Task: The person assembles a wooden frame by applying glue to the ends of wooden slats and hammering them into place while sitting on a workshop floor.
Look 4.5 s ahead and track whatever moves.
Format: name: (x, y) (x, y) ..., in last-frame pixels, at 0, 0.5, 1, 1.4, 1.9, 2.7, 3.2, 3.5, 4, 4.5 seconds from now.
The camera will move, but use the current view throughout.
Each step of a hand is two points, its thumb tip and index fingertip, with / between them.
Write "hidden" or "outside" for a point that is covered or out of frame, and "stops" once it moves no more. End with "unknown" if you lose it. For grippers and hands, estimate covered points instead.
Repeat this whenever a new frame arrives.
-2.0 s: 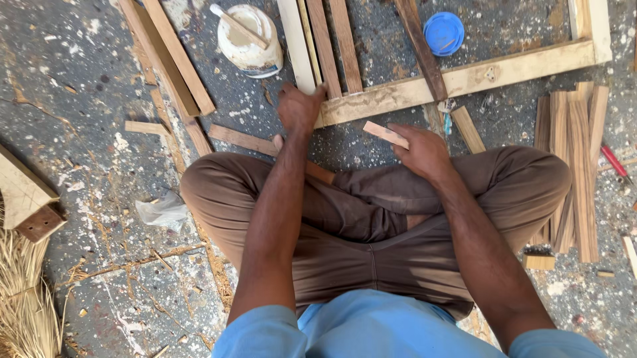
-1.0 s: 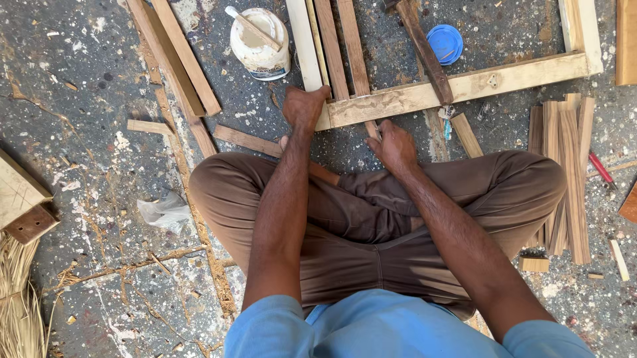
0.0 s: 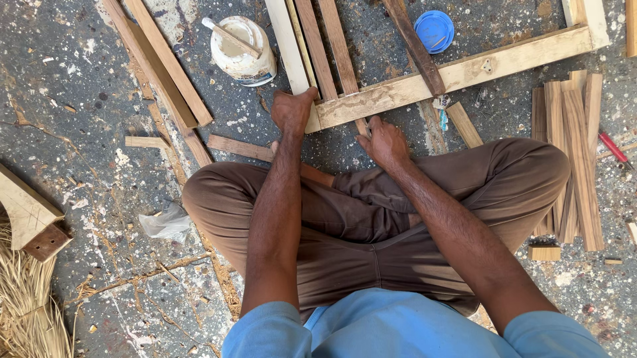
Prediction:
short wooden strip: (361, 127) (370, 140) stops
hammer with wooden handle: (413, 42) (413, 42) (413, 42) (413, 42) (413, 42) (415, 64) (411, 82) (412, 84) (442, 82) (398, 126)
left hand: (314, 92)/(291, 99) (321, 88)/(289, 92) (321, 75)/(315, 83) (325, 80)/(319, 87) (395, 113)/(393, 108) (349, 98)/(352, 95) (355, 104)/(355, 99) (356, 104)/(356, 101) (357, 104)/(358, 103) (357, 109)/(350, 90)
right hand: (360, 139)/(374, 130) (394, 135)/(401, 127) (502, 115)/(509, 115) (494, 121)/(502, 118) (461, 113)/(462, 104) (420, 80)/(428, 56) (403, 80)/(411, 66) (400, 76)/(409, 65) (428, 88)/(446, 64) (402, 154)/(411, 123)

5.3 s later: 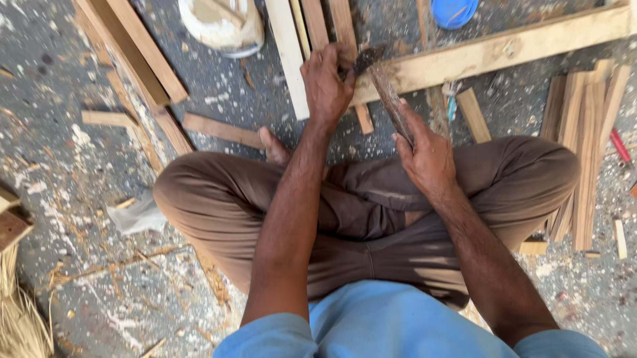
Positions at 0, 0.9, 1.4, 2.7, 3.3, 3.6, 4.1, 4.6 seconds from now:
hammer with wooden handle: (389, 97) (384, 74) (393, 60) (410, 60) (398, 61) (394, 69) (402, 62) (390, 67)
left hand: (352, 74)/(345, 55) (340, 39)/outside (339, 37)/outside (337, 40)/outside (340, 36)/outside (341, 31)/outside (337, 29)/outside (340, 35)/outside
right hand: (394, 137)/(404, 101) (406, 109)/(400, 77) (411, 99)/(411, 63) (419, 95)/(430, 64) (417, 98)/(417, 65) (415, 105)/(414, 76) (414, 97)/(419, 67) (416, 103)/(412, 73)

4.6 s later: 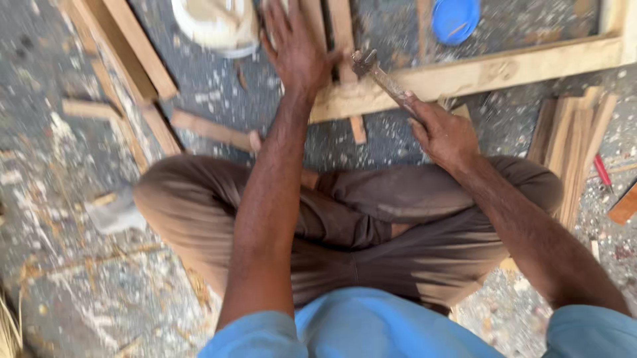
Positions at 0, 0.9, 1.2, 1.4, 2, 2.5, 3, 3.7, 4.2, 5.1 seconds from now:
hammer with wooden handle: (391, 89) (497, 23) (519, 11) (515, 14) (526, 65) (475, 63) (459, 67) (413, 84) (406, 89) (405, 90)
left hand: (343, 52)/outside (472, 119)/(467, 110) (476, 124)/(472, 118) (467, 122)/(463, 120) (397, 122)/(406, 112) (345, 79)/(343, 78) (343, 82)/(344, 78) (348, 82)/(346, 77) (343, 78)/(334, 66) (344, 76)/(333, 69)
right hand: (414, 126)/(412, 96) (478, 94)/(520, 57) (492, 88)/(538, 53) (487, 87)/(531, 52) (501, 85)/(550, 57) (461, 90)/(492, 59) (449, 94)/(476, 62) (422, 124)/(430, 87) (417, 129)/(421, 95) (417, 131)/(424, 95)

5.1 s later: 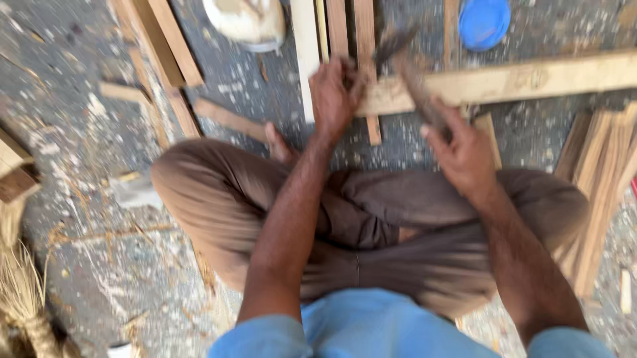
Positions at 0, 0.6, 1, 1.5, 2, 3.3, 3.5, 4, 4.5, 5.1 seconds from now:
hammer with wooden handle: (418, 89) (407, 74) (410, 73) (400, 82) (391, 90) (390, 100) (412, 79) (387, 93) (393, 97) (384, 99)
left hand: (361, 71)/(350, 63) (361, 36)/outside (360, 39)/outside (359, 38)/outside (361, 35)/outside (363, 33)/outside (362, 33)/outside (367, 31)/outside (365, 27)/outside (367, 31)/outside
right hand: (426, 132)/(437, 97) (413, 121)/(426, 84) (413, 116)/(428, 83) (398, 127)/(415, 93) (396, 133)/(409, 99) (393, 138)/(405, 103) (411, 127)/(426, 96) (386, 134)/(396, 96) (400, 142)/(409, 107) (397, 140)/(403, 102)

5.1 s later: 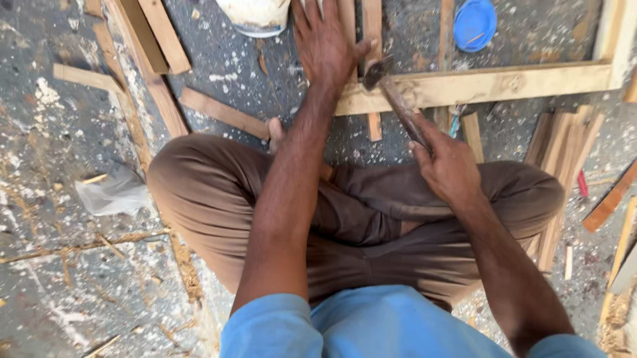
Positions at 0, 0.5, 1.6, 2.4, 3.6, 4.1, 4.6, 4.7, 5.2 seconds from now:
hammer with wooden handle: (398, 106) (416, 89) (476, 176) (558, 194) (551, 189) (541, 180) (456, 136) (462, 138) (449, 139)
left hand: (368, 41)/outside (365, 43)/outside (409, 55)/(410, 54) (468, 128)/(475, 121) (366, 74)/(368, 73) (366, 76)/(371, 73) stops
right hand: (410, 145)/(417, 110) (426, 136)/(437, 103) (474, 214)/(489, 180) (548, 219)/(553, 195) (537, 207)/(550, 192) (521, 201)/(538, 184) (447, 178)/(469, 144) (452, 178)/(474, 145) (441, 175)/(462, 141)

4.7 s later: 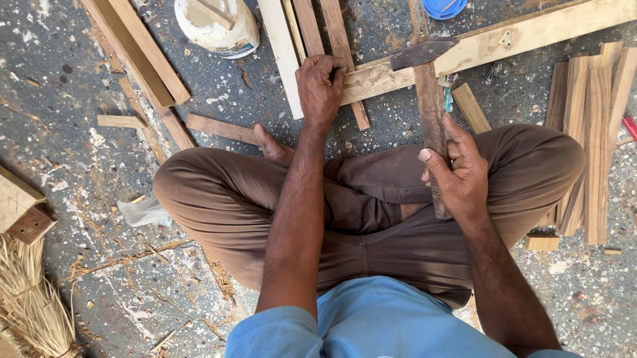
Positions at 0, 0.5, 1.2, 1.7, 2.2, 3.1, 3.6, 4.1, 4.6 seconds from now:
hammer with wooden handle: (430, 111) (415, 114) (381, 95) (390, 69) (382, 60) (381, 56) (398, 47) (380, 53) (400, 54)
left hand: (342, 68)/(343, 65) (342, 70)/(345, 65) (344, 67)/(335, 56) (337, 64)/(328, 52) (332, 31)/(276, 4) (333, 23)/outside (331, 26)/outside (333, 24)/outside (333, 28)/outside
right hand: (425, 154)/(445, 117) (412, 152)/(430, 115) (390, 134)/(397, 101) (396, 118)/(408, 83) (405, 95)/(402, 61) (404, 90)/(403, 61) (408, 86)/(410, 55) (405, 84)/(401, 50) (411, 90)/(412, 60)

